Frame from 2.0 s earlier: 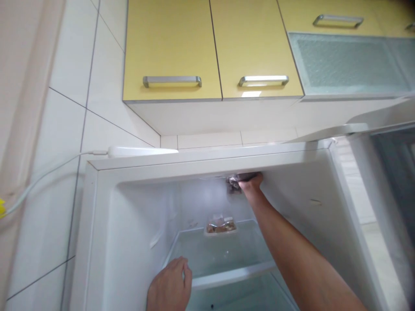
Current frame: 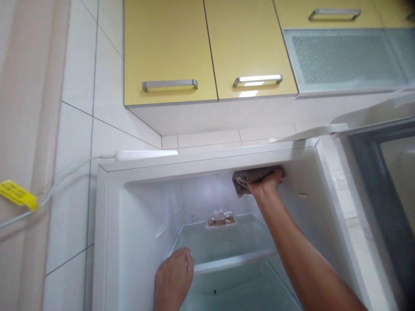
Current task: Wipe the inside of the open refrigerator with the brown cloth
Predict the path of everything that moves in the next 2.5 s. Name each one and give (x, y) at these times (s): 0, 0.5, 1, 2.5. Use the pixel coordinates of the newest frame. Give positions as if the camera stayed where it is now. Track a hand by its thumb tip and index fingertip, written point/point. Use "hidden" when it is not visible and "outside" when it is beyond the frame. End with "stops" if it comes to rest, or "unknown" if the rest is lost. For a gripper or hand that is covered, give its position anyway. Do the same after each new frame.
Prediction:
brown cloth: (255, 178) (215, 183) (187, 186) (274, 182)

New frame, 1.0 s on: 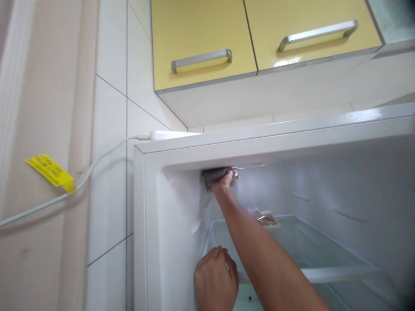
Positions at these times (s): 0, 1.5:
brown cloth: (217, 177) (368, 167)
right hand: (228, 166)/(220, 162) outside/(411, 139)

